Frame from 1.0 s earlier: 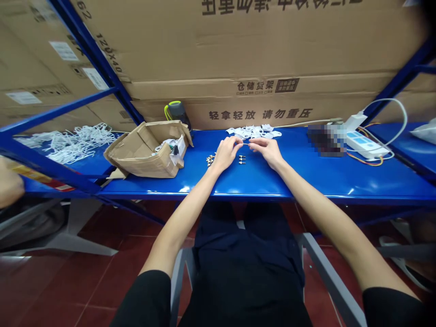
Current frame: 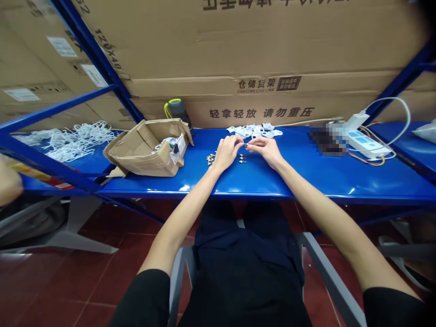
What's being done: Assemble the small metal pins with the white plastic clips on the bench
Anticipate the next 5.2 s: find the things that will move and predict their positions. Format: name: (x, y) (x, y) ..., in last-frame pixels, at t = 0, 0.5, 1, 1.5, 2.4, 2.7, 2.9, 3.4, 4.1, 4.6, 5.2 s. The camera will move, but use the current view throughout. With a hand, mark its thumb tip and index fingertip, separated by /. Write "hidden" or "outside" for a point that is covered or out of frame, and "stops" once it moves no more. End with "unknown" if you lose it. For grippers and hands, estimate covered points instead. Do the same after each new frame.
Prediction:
small metal pin with white clip: (245, 144) (245, 144) (245, 142) (246, 144) (246, 142) (245, 144) (246, 144) (246, 147) (241, 152) stops
left hand: (244, 141)/(243, 144) (243, 141)/(243, 143) (243, 141)/(243, 143) (244, 143)/(244, 145) (243, 141)/(243, 143) (242, 142)/(243, 144) (243, 143)/(244, 144) (245, 145)/(245, 147) (239, 150)/(240, 153) (236, 149)/(237, 152) (234, 150)/(236, 149)
right hand: (245, 147)/(248, 145) (245, 147)/(248, 145) (246, 147)/(247, 143) (245, 148)/(245, 148) (246, 146)/(249, 144) (245, 146)/(248, 145) (246, 146)/(248, 145) (244, 147)/(247, 147) (244, 151)/(244, 152) stops

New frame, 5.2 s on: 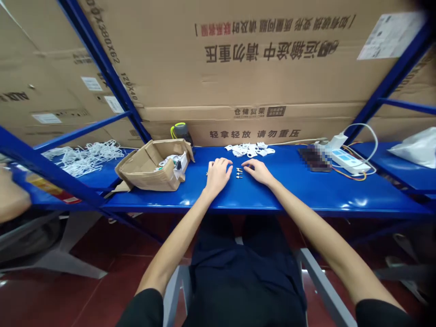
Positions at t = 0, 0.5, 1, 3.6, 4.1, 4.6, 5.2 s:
left hand: (232, 166)/(234, 166) (222, 198)/(227, 186) (225, 198)/(225, 186) unknown
right hand: (244, 168)/(241, 167) (251, 192)/(253, 178) (251, 192)/(254, 180) unknown

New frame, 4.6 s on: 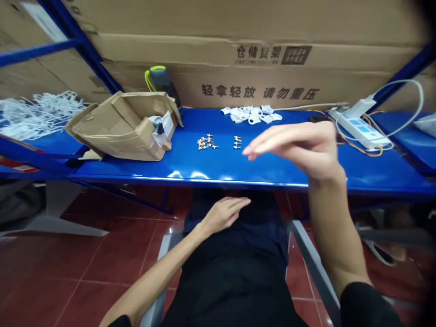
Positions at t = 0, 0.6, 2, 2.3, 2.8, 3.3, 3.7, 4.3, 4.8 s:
left hand: (239, 210)/(252, 203) (233, 135)/(235, 134) (235, 136)/(232, 138) (221, 135)/(221, 137) (218, 135)/(217, 137) (217, 129)/(216, 133) (233, 137)/(234, 136) (237, 139)/(237, 139) (236, 137)/(236, 139)
right hand: (273, 154)/(254, 156) (239, 139)/(236, 132) (243, 139)/(240, 137) (242, 139)/(240, 141) (245, 136)/(239, 135) (254, 131)/(249, 132) (238, 136)/(234, 133) (237, 139)/(235, 139) (235, 140)/(236, 140)

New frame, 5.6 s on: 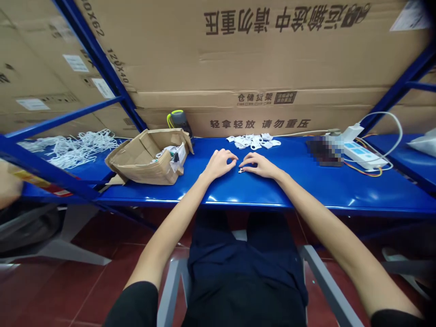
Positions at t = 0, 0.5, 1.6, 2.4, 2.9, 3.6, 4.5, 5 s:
left hand: (235, 161)/(238, 162) (240, 165)/(240, 166) (239, 162)/(237, 166) (234, 164)/(232, 165) (211, 152)/(211, 156) (240, 164)/(241, 160) (236, 164)/(235, 166) (226, 156)/(228, 158)
right hand: (242, 169)/(239, 168) (242, 166)/(241, 167) (240, 170)/(239, 170) (246, 164)/(247, 164) (253, 158)/(249, 156) (240, 167)/(239, 167) (241, 165)/(241, 166) (238, 169)/(237, 167)

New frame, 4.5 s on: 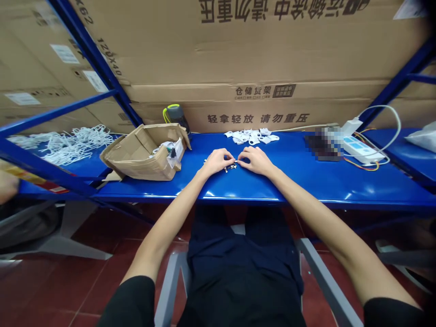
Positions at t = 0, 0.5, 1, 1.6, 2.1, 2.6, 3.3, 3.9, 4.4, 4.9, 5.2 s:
left hand: (234, 159)/(233, 161) (225, 152)/(226, 153) (235, 161)/(237, 159) (237, 161)/(238, 162) (230, 161)/(231, 161) (223, 157)/(227, 157) (234, 167)/(235, 166) (237, 166)/(237, 165) (238, 162)/(237, 164) (233, 160)/(234, 162) (234, 160)/(234, 161)

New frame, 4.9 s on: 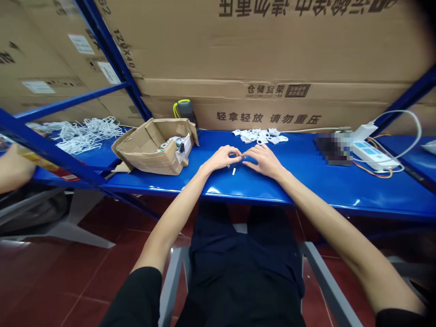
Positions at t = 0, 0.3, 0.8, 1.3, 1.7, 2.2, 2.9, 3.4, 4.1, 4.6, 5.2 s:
left hand: (241, 158)/(241, 160) (241, 158)/(241, 160) (228, 149)/(228, 151) (237, 150)/(236, 151) (248, 154)/(244, 150) (246, 154)/(245, 156) (242, 157)/(242, 158) (232, 152)/(232, 152) (241, 162)/(244, 163) (242, 161)/(243, 162) (246, 163)/(247, 165)
right hand: (245, 161)/(242, 158) (246, 157)/(246, 160) (255, 151)/(251, 152) (249, 156)/(243, 152) (245, 156)/(242, 156) (246, 156)/(244, 158) (246, 159)/(245, 159) (254, 156)/(247, 154) (244, 162)/(241, 165) (251, 156)/(247, 156) (245, 163)/(246, 165)

